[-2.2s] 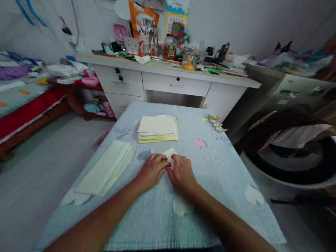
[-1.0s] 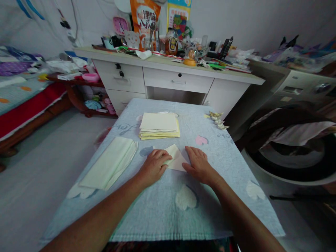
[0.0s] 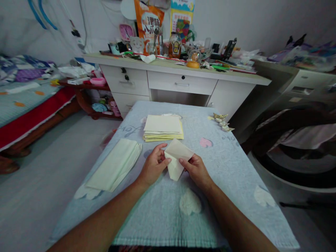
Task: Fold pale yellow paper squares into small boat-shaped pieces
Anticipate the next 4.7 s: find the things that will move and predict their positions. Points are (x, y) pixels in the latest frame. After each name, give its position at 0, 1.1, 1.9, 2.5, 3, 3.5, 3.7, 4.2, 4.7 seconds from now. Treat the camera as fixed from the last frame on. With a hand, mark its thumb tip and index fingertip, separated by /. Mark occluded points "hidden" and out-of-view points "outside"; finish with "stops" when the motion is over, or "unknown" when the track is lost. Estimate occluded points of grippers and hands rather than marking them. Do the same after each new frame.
pale yellow folded paper: (177, 158) (175, 168) (173, 173) stops
left hand: (171, 158)/(166, 145) (172, 160)/(171, 158) (171, 164)/(172, 161) (172, 165)/(174, 160) stops
right hand: (180, 160)/(177, 153) (181, 160)/(185, 156) (181, 165)/(178, 164) (183, 168)/(177, 166) (181, 168)/(176, 170) (180, 170)/(176, 171) (182, 170)/(177, 172) (180, 172)/(175, 172) (181, 174)/(175, 172)

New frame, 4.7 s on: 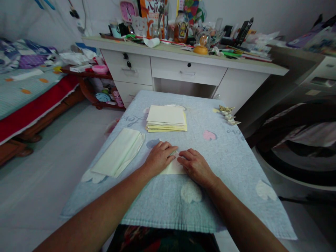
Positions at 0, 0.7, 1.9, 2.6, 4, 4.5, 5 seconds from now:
left hand: (174, 157)/(178, 149) (174, 157)/(178, 154) (174, 157)/(178, 154) (173, 157)/(178, 154) (172, 157)/(175, 155) (172, 158)/(173, 158) (172, 159)/(173, 161)
right hand: (183, 164)/(178, 163) (184, 168)/(178, 165) (192, 174)/(185, 171) (200, 181)/(199, 182) (181, 161)/(176, 158) (182, 161)/(173, 154) (182, 161)/(174, 153)

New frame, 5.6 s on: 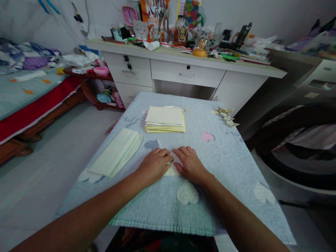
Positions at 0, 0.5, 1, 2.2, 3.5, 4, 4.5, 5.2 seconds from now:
left hand: (170, 165)/(172, 163) (170, 171)/(172, 171) (173, 175)/(177, 168) (169, 167)/(167, 171) (172, 167)/(170, 168) (173, 166)/(173, 167) (170, 161)/(164, 164) (168, 161)/(167, 158)
right hand: (176, 164)/(173, 153) (177, 169)/(175, 165) (186, 173)/(180, 165) (186, 166)/(183, 168) (182, 166)/(181, 167) (180, 164)/(179, 166) (184, 159)/(187, 161) (187, 159)/(189, 160)

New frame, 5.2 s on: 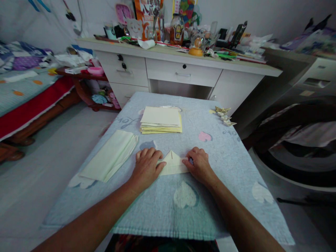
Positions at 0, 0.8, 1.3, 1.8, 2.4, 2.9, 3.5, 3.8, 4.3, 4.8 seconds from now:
pale yellow folded paper: (173, 164) (176, 163) (169, 165) (167, 164) (170, 165) (173, 164) (172, 165) (172, 164) (171, 155) (173, 152)
left hand: (164, 163)/(163, 159) (169, 169)/(175, 167) (160, 163)/(166, 153) (159, 161)/(163, 154) (160, 165)/(164, 154) (159, 165)/(164, 154) (162, 166)/(167, 155) (166, 167)/(169, 146) (167, 158)/(166, 156) (171, 163)/(170, 154)
right hand: (184, 160)/(186, 161) (185, 159)/(183, 158) (175, 164)/(175, 164) (167, 164)/(174, 161) (177, 163)/(182, 159) (190, 162)/(194, 157) (180, 165)/(182, 158) (181, 165)/(181, 160) (185, 154)/(187, 145) (176, 161)/(176, 161)

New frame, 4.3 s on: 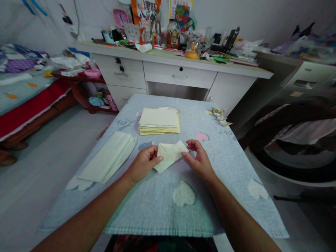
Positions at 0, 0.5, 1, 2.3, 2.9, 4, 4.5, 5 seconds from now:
pale yellow folded paper: (170, 155) (171, 152) (171, 159) (169, 160) (169, 160) (173, 159) (169, 157) (164, 161)
left hand: (165, 158)/(165, 156) (170, 163)/(169, 155) (162, 165)/(166, 157) (162, 164)/(159, 169) (161, 163)/(158, 167) (166, 169)/(174, 167) (163, 168)/(172, 167) (154, 165)/(158, 162)
right hand: (183, 154)/(185, 145) (174, 161)/(174, 161) (185, 162)/(180, 160) (180, 159)/(181, 162) (182, 158)/(183, 161) (188, 156)/(187, 155) (174, 162)/(171, 160) (168, 164)/(171, 158)

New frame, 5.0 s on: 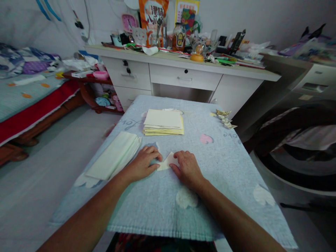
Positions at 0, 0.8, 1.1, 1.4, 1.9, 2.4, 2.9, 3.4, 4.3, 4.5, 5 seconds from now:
pale yellow folded paper: (168, 162) (169, 160) (169, 161) (170, 161) (172, 161) (174, 161) (169, 161) (169, 155) (181, 152) (182, 155) (179, 157)
left hand: (157, 165)/(162, 162) (166, 166)/(161, 162) (166, 168)/(162, 162) (161, 166)/(162, 159) (158, 166)/(166, 158) (158, 165)/(170, 160) (165, 170)/(170, 158) (163, 159)/(160, 144) (180, 177)/(187, 154) (179, 167)/(181, 147) (179, 156)/(175, 143)
right hand: (171, 165)/(174, 159) (168, 165)/(174, 159) (169, 166)/(174, 159) (172, 165)/(178, 156) (186, 163)/(192, 146) (194, 156)/(194, 147) (176, 169)/(174, 161) (180, 158)/(178, 159) (184, 161)/(185, 161) (185, 162)/(186, 162) (182, 160)/(184, 161)

